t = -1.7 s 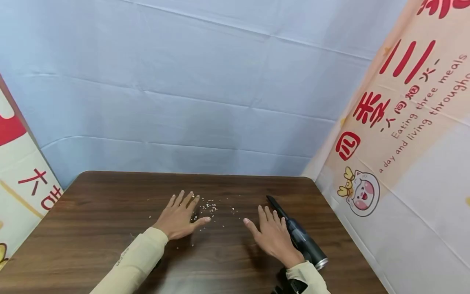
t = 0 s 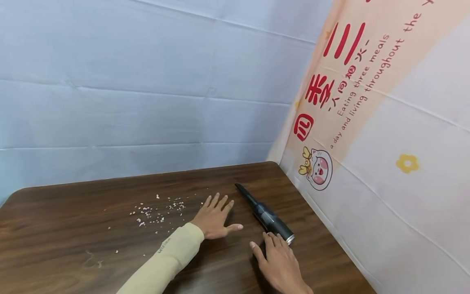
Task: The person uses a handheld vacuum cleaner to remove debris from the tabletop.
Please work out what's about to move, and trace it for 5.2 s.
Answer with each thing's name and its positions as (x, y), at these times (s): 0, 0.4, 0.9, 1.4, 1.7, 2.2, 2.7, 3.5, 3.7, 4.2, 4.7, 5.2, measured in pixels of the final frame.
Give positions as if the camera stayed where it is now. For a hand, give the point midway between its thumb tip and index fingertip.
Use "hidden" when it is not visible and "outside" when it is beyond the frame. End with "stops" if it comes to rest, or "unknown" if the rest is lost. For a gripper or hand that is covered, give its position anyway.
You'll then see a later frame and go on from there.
black handheld vacuum cleaner: (267, 219) (267, 219) (267, 219) (269, 219) (268, 219) (269, 222) (269, 223) (264, 225) (262, 225) (258, 221) (253, 219) (252, 218)
right hand: (264, 238) (266, 241) (270, 244) (277, 242) (280, 241) (285, 238) (282, 231) (276, 233) (274, 233) (268, 229) (263, 226) (260, 224)

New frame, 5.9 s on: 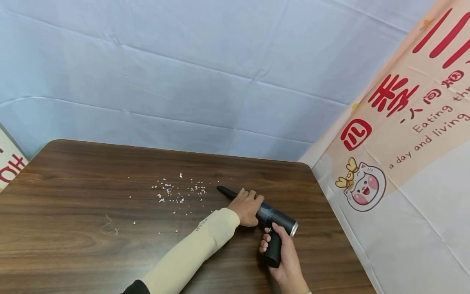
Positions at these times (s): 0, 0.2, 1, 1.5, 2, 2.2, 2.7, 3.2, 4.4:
black handheld vacuum cleaner: (267, 216) (264, 212) (273, 214) (270, 208) (271, 212) (274, 216) (278, 223) (276, 227) (259, 220)
left hand: (266, 208) (264, 205) (273, 206) (271, 203) (272, 206) (274, 210) (275, 217) (272, 223) (257, 217)
right hand: (275, 226) (272, 222) (278, 222) (276, 217) (278, 222) (281, 226) (288, 235) (291, 240) (272, 231)

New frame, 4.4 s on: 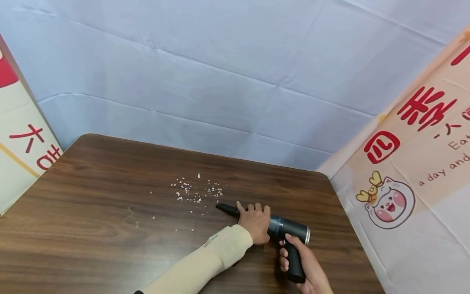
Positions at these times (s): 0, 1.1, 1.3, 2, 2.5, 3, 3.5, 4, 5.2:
black handheld vacuum cleaner: (275, 227) (270, 221) (269, 220) (272, 218) (272, 217) (271, 220) (265, 216) (262, 215) (258, 209)
left hand: (273, 223) (268, 215) (268, 213) (272, 210) (270, 210) (269, 214) (263, 210) (260, 208) (259, 202)
right hand: (289, 240) (279, 233) (279, 231) (281, 229) (281, 228) (282, 231) (276, 228) (271, 225) (267, 220)

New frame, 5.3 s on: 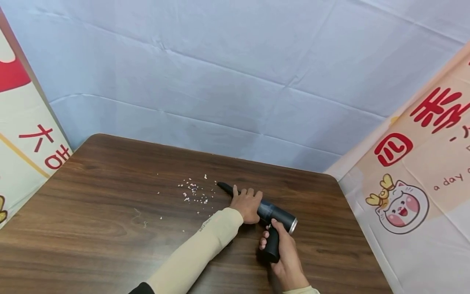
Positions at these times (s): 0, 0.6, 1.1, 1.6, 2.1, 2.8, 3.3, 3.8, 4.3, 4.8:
black handheld vacuum cleaner: (266, 212) (263, 209) (257, 204) (252, 201) (266, 210) (272, 217) (268, 215) (266, 214) (276, 224) (278, 229)
left hand: (266, 204) (262, 204) (257, 198) (252, 194) (264, 204) (270, 211) (264, 210) (262, 209) (271, 219) (272, 223)
right hand: (275, 223) (273, 220) (268, 214) (263, 212) (275, 221) (285, 229) (280, 227) (277, 226) (289, 236) (294, 242)

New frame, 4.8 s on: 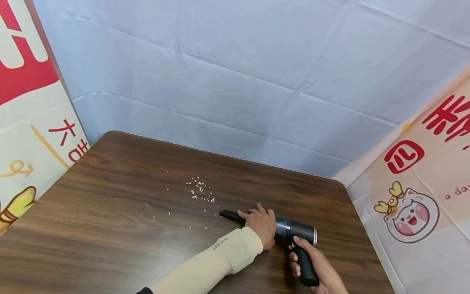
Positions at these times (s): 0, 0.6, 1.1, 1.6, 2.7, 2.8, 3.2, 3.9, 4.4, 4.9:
black handheld vacuum cleaner: (282, 229) (277, 229) (272, 224) (265, 220) (268, 219) (268, 219) (263, 215) (271, 223) (269, 224) (271, 228)
left hand: (276, 223) (272, 222) (268, 217) (262, 212) (265, 212) (265, 211) (261, 208) (268, 216) (266, 218) (267, 221)
right hand: (297, 243) (292, 241) (285, 235) (278, 230) (279, 231) (280, 230) (275, 226) (284, 235) (284, 236) (285, 240)

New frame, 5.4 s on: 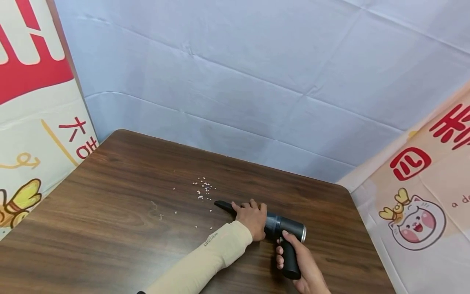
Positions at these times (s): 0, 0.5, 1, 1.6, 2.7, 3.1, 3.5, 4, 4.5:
black handheld vacuum cleaner: (272, 225) (279, 231) (278, 237) (268, 237) (270, 230) (263, 228) (255, 225) (244, 219) (236, 217)
left hand: (270, 218) (275, 225) (272, 233) (263, 234) (264, 225) (257, 223) (251, 221) (239, 218) (232, 214)
right hand: (285, 237) (294, 244) (296, 251) (286, 250) (284, 243) (279, 240) (272, 236) (261, 229) (253, 225)

